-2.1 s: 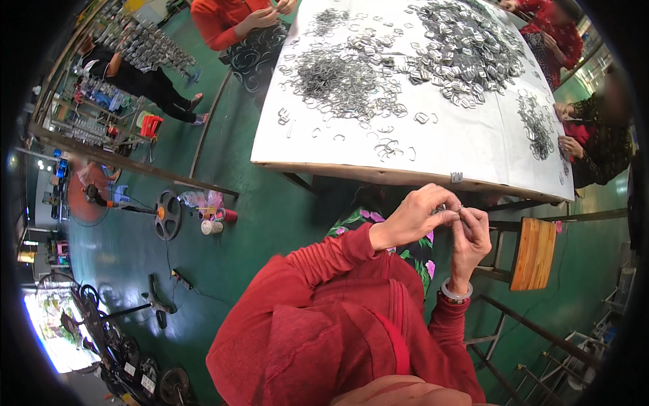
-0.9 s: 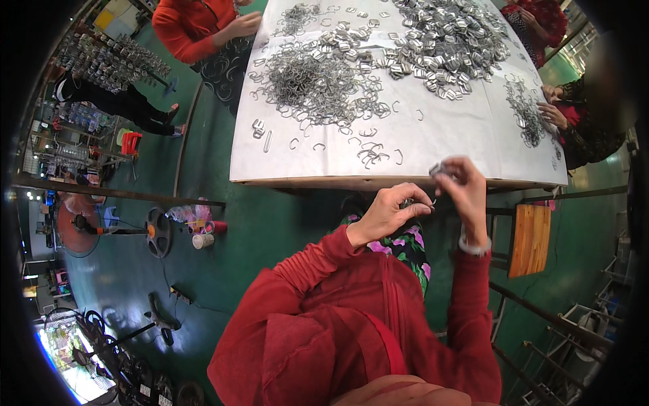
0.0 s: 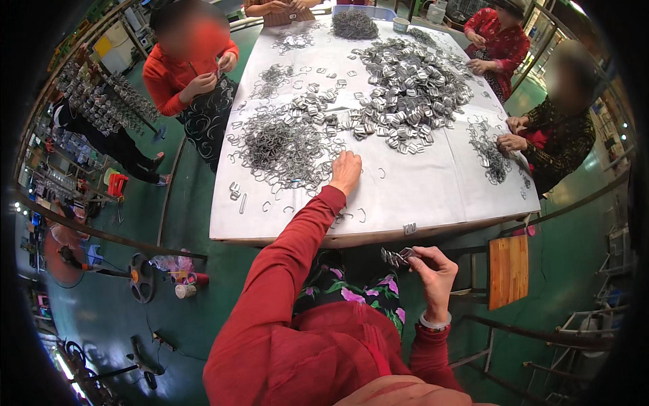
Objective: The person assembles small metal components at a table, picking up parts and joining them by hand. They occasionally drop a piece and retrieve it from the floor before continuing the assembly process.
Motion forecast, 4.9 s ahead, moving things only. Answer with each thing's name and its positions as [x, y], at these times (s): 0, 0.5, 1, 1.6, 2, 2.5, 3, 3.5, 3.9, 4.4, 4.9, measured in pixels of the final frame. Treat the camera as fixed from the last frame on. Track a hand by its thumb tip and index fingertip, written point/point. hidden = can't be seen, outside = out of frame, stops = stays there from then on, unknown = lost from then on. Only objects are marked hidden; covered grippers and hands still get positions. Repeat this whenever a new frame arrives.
left hand: [355, 166]/[354, 162] [405, 245]/[405, 240] [394, 252]/[400, 249] [393, 266]/[394, 259] [401, 261]/[401, 256] [386, 255]/[385, 244] [334, 191]/[332, 189] [383, 249]/[385, 245] [393, 264]/[394, 258] [383, 260]/[383, 256] [393, 263]/[390, 257]
right hand: [411, 259]/[414, 249] [415, 255]/[421, 242] [429, 241]/[422, 235] [417, 152]/[417, 147] [414, 248]/[417, 237] [414, 259]/[419, 250] [405, 251]/[410, 242] [400, 258]/[403, 249] [400, 266]/[403, 259] [410, 164]/[409, 160] [414, 187]/[413, 177]

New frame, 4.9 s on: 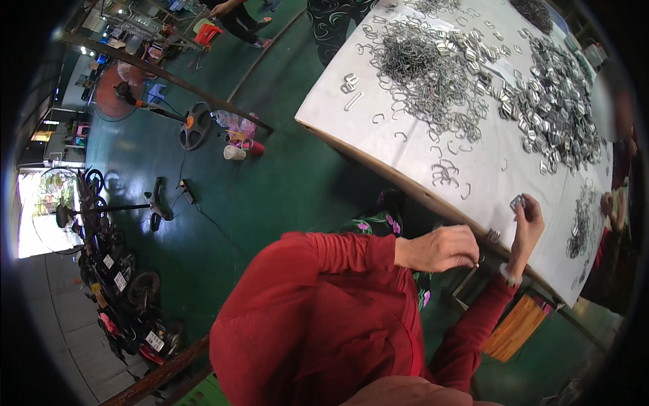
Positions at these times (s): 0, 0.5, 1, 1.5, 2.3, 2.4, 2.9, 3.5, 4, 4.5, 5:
chain of linked metal buckles and hooks: [477, 263] [484, 268] [459, 251] [466, 248] [477, 256] [476, 255] [467, 259] [462, 264] [458, 265] [468, 262] [471, 262]
small heap of metal buckles: hidden hidden hidden hidden hidden [558, 121] [530, 115] [530, 184] stops
left hand: [469, 267]/[472, 261] [470, 276]/[473, 271] [454, 212]/[462, 200] [446, 145]/[449, 142] [468, 253]/[474, 251] [470, 255]/[475, 251] [461, 263]/[467, 257] [456, 265]/[460, 262] [452, 267]/[457, 263] [462, 262]/[466, 262] [458, 268]/[462, 265]
right hand: [519, 203]/[524, 194] [487, 272]/[498, 264] [477, 264]/[486, 258] [480, 257]/[486, 248] [489, 261]/[493, 252] [532, 201]/[536, 187] [520, 91]/[528, 88] [525, 165]/[527, 152] [509, 194]/[517, 183] [490, 254]/[497, 241] [477, 266]/[485, 256]

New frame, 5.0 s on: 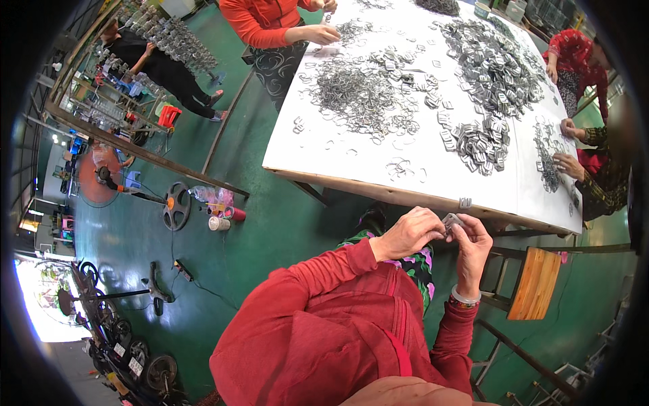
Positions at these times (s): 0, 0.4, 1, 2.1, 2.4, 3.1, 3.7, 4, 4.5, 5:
chain of linked metal buckles and hooks: [447, 226] [447, 228] [425, 225] [432, 235] [433, 230] [429, 224] [448, 225] [439, 232] [449, 234] [448, 234]
left hand: [438, 237]/[440, 231] [434, 233]/[436, 228] [392, 149]/[392, 146] [426, 170]/[424, 168] [350, 152]/[351, 149] [376, 139]/[375, 136] [378, 136]/[375, 134] [378, 109]/[382, 108] [444, 196]/[447, 198] [455, 223]/[455, 219]
right hand: [455, 227]/[458, 216] [454, 230]/[459, 220] [440, 240]/[445, 231] [453, 244]/[459, 235] [460, 238]/[465, 227] [460, 232]/[465, 223] [455, 230]/[459, 221] [456, 233]/[460, 225] [459, 234]/[465, 225] [462, 236]/[468, 228]

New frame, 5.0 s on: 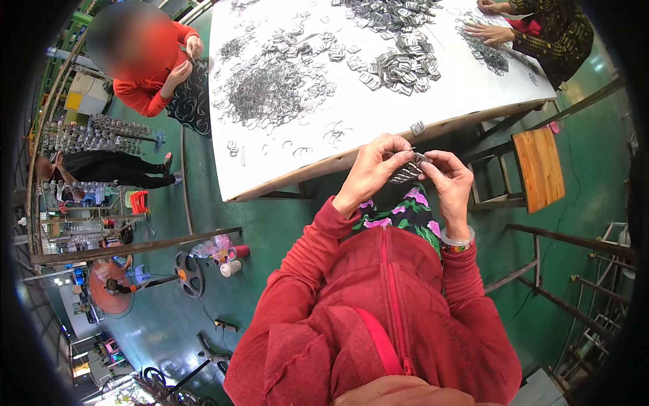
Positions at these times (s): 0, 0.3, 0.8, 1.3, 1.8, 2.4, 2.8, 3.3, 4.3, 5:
chain of linked metal buckles and hooks: [409, 170] [406, 175] [407, 160] [398, 148] [405, 151] [394, 156] [398, 161] [396, 172] [413, 148] [408, 150]
left hand: [409, 156]/[408, 152] [407, 160]/[409, 158] [404, 165]/[407, 161] [394, 148]/[398, 144] [400, 150]/[390, 134] [273, 124]/[273, 124] [288, 151]/[287, 151] [301, 125]/[299, 124] [410, 147]/[407, 140] [403, 154]/[404, 148]
right hand: [425, 164]/[427, 153] [419, 171]/[419, 161] [427, 80]/[434, 77] [419, 105]/[418, 94] [418, 145]/[417, 132] [421, 150]/[420, 136] [424, 149]/[423, 134] [427, 158]/[425, 147] [422, 146]/[423, 136] [429, 97]/[430, 91]

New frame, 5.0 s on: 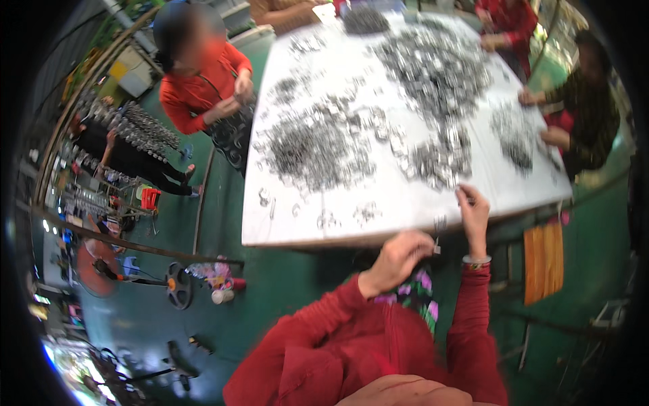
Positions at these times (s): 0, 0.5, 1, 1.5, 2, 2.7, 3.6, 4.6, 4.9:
chain of linked metal buckles and hooks: [432, 249] [426, 240] [438, 233] [420, 252] [419, 243] [434, 245] [426, 238] [426, 250] [425, 245]
left hand: [427, 251]/[429, 247] [423, 241]/[426, 234] [431, 246]/[430, 241] [340, 177]/[339, 175] [337, 173]/[337, 168] [437, 236]/[437, 229] [424, 240]/[428, 236] [426, 249]/[430, 246] [424, 247]/[428, 242]
right hand: [459, 195]/[462, 188] [462, 183]/[463, 172] [448, 232]/[453, 219] [446, 244]/[452, 232] [443, 235]/[447, 224] [449, 237]/[452, 227] [453, 172]/[451, 160] [438, 189]/[436, 179] [447, 186]/[444, 174]

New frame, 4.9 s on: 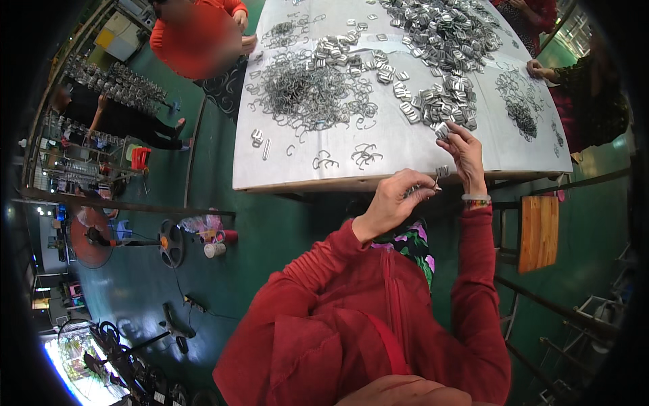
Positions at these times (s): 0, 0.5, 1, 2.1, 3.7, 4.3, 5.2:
chain of linked metal buckles and hooks: [428, 189] [436, 186] [415, 193] [422, 192] [430, 195] [431, 221] [427, 186]
single slotted metal buckle: [442, 172] hidden hidden hidden hidden [435, 168] [420, 145]
left hand: [426, 191]/[431, 186] [433, 190]/[434, 186] [392, 155]/[390, 145] [434, 176]/[435, 163] [446, 178]/[449, 176] [439, 182]/[441, 180] [346, 95]/[347, 96]
right hand: [448, 134]/[446, 123] [450, 178]/[455, 166] [440, 186]/[445, 177] [444, 182]/[450, 169] [462, 173]/[465, 155] [457, 226]/[464, 214] [449, 192]/[453, 177]

